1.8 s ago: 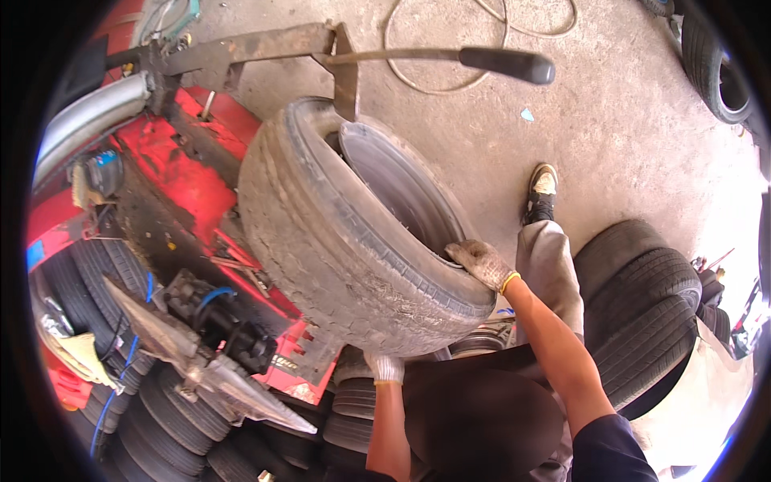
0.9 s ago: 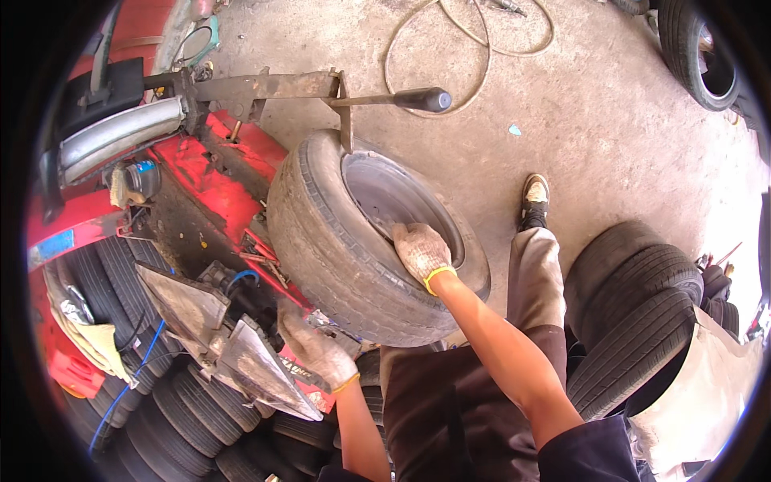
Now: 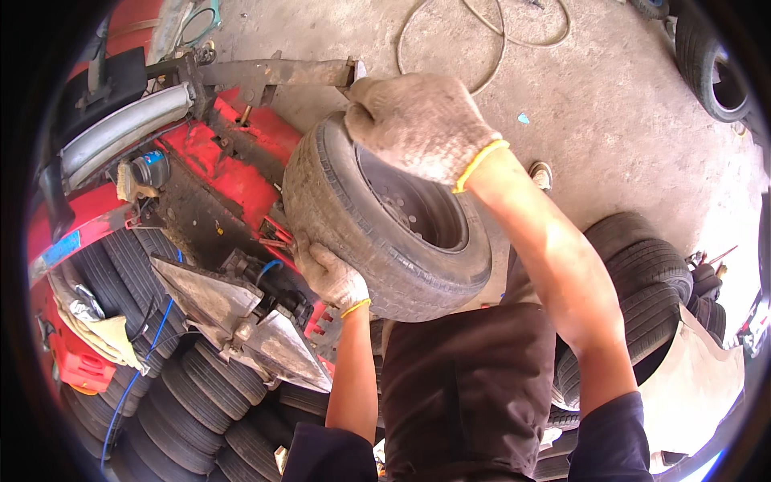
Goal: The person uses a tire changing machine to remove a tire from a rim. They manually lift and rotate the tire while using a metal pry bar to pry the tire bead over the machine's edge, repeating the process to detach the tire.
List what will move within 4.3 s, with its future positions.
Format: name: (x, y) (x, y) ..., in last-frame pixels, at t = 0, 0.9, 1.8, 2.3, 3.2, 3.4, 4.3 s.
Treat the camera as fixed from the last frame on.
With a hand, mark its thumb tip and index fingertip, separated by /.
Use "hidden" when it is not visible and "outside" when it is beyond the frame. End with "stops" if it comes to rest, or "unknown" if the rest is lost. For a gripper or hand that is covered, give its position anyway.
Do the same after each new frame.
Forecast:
worn tire on steel rim: (385, 219) (374, 217) stops
metal bead breaker lever with black grip and blade: (359, 94) (330, 93) (319, 96) (320, 99) (320, 101) (320, 101) (328, 111)
left hand: (314, 243)/(303, 231) (308, 230)/(298, 222) stops
right hand: (360, 115)/(372, 110) (330, 110)/(343, 104) (328, 103)/(347, 102) (326, 103)/(347, 96) (325, 103)/(345, 101) (323, 104)/(344, 102) (346, 112)/(356, 112)

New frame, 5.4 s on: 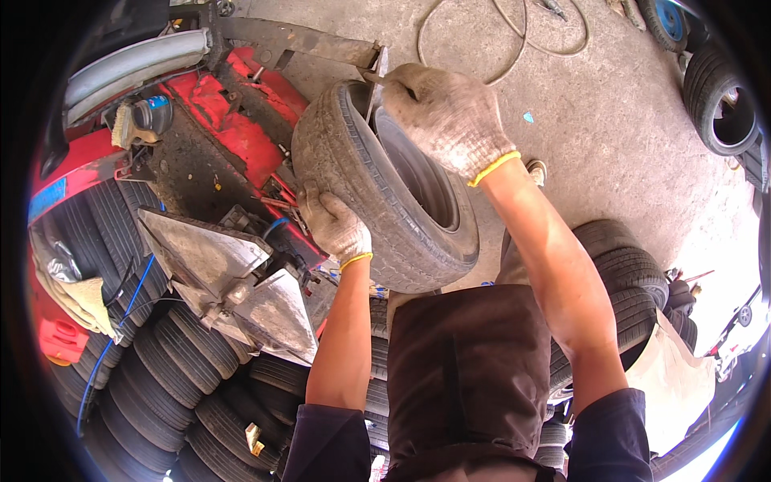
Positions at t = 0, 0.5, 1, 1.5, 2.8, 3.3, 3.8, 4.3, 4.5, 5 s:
metal bead breaker lever with black grip and blade: (377, 81) (372, 85) (369, 89) (370, 90) (361, 96) (383, 87) stops
left hand: (322, 193)/(310, 182) (323, 194)/(311, 183) (321, 195)/(308, 184) (321, 195)/(308, 183) (328, 196)/(314, 185) (313, 203)/(302, 190) (380, 266)/(388, 255) (383, 251)/(393, 242) (382, 248)/(392, 240) (375, 241)/(386, 233)
right hand: (394, 89)/(402, 90) (393, 115)/(391, 102) (387, 124)/(383, 111) (389, 129)/(380, 110) (392, 107)/(386, 103) (423, 123)/(415, 123) (445, 217)/(446, 217) (440, 217)/(441, 223) (441, 214)/(442, 222) (444, 211)/(443, 219)

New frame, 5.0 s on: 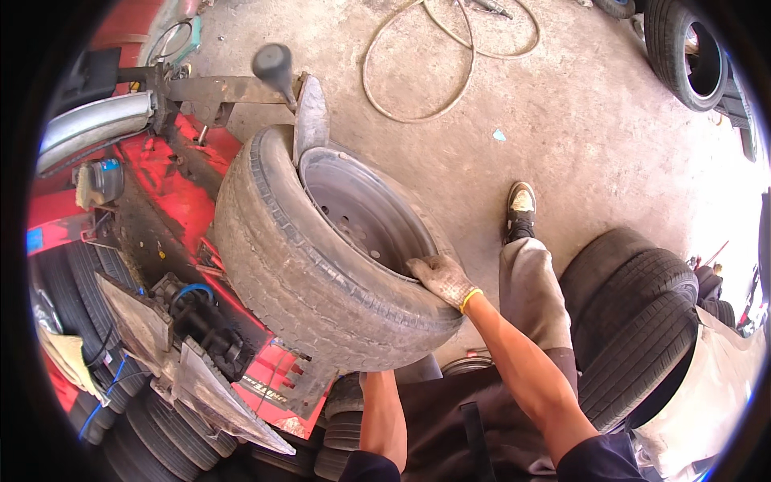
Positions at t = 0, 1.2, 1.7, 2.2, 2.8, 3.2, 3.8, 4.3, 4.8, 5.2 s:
worn tire on steel rim: (337, 247) (333, 243) (335, 235) (315, 233) (287, 241) (281, 244) (287, 244) (298, 242) (304, 237) (306, 239)
metal bead breaker lever with black grip and blade: (289, 94) (289, 94) (289, 94) (282, 77) (279, 80) (274, 83) (272, 83) (270, 84) (275, 84) (269, 84)
left hand: (347, 309)/(361, 298) (279, 345)/(300, 329) (238, 260)/(237, 245) (247, 255)/(243, 244) (256, 251)/(247, 239) (260, 249)/(247, 235) (259, 249)/(244, 235) (260, 252)/(244, 237) (257, 252)/(244, 236) (262, 257)/(245, 240)
right hand: (410, 260)/(415, 271) (356, 218)/(356, 243) (390, 175)/(400, 170) (273, 53)/(305, 72) (260, 46)/(290, 52) (263, 40)/(292, 48) (257, 39)/(291, 50) (250, 45)/(285, 51) (268, 58)/(287, 55) (255, 52)/(283, 55)

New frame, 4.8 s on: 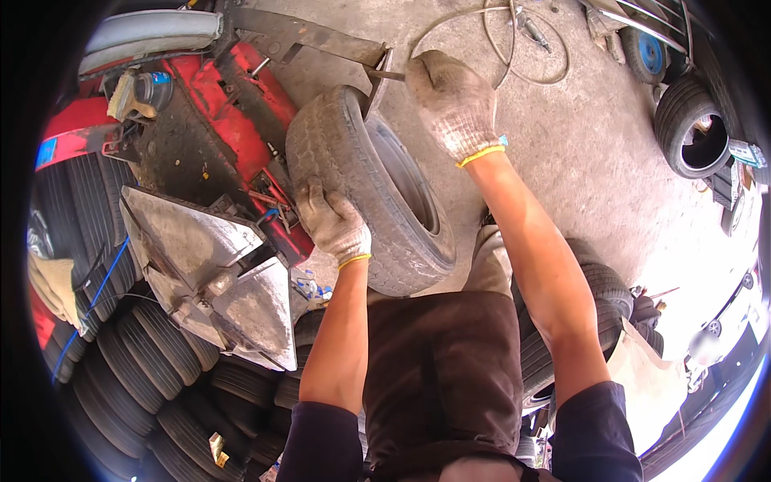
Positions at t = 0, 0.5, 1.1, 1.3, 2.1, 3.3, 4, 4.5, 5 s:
metal bead breaker lever with black grip and blade: (387, 75) (386, 76) (385, 82) (384, 83) (384, 86) (381, 87) (380, 88) (378, 90) (375, 95)
right hand: (412, 72)/(419, 70) (412, 69)/(421, 74) (407, 73)/(416, 77) (412, 74)/(419, 85) (405, 79)/(413, 86) (404, 83)/(412, 95) (402, 87)/(410, 97) (398, 92)/(408, 100) (390, 106)/(401, 109)

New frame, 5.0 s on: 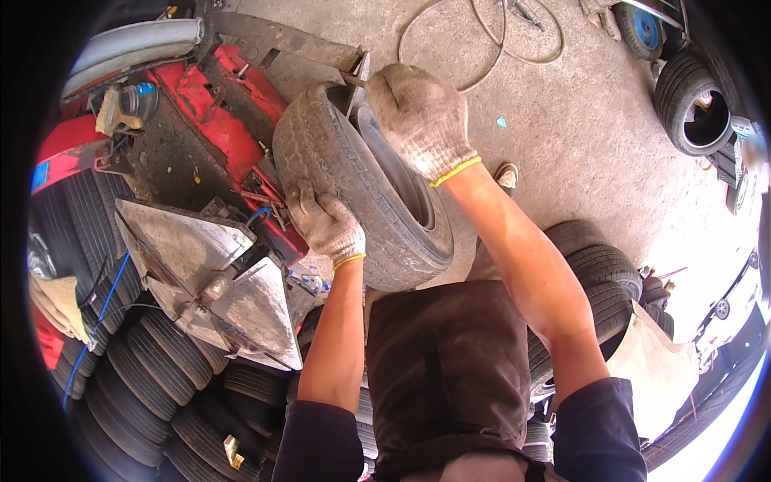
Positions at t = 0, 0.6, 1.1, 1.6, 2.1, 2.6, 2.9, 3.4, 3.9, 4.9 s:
worn tire on steel rim: (360, 189) (364, 185) (365, 181) (361, 178) (347, 172) stops
right hand: (372, 92)/(385, 94) (373, 89)/(375, 91) (417, 45)/(403, 66) (439, 15)/(410, 30) (429, 49)/(411, 56) (410, 82)/(416, 54) (401, 82)/(412, 51) (401, 67)/(404, 55) (409, 51)/(397, 59) (413, 53)/(400, 61)

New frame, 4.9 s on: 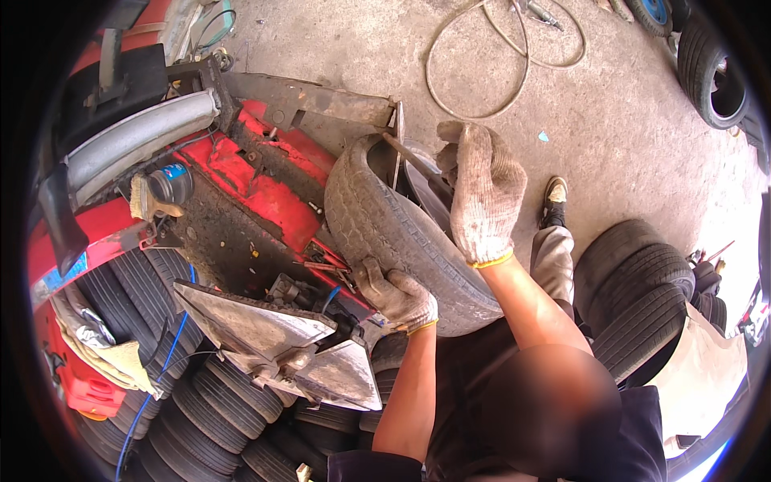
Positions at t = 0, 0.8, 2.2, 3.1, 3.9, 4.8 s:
worn tire on steel rim: (410, 237) (409, 239) (434, 253) (406, 239) (425, 236) (437, 247)
metal bead breaker lever with black grip and blade: (412, 160) (412, 161) (463, 178) stops
left hand: (390, 273)/(369, 258) (389, 274)/(368, 259) (376, 265)/(356, 252) (438, 311)/(432, 297) (398, 316)/(400, 302) (404, 286)/(386, 267)
right hand: (465, 134)/(447, 134) (463, 134)/(447, 135) (535, 133)/(527, 140) (474, 252)/(471, 257) (484, 243)/(483, 250) (513, 166)/(507, 138)

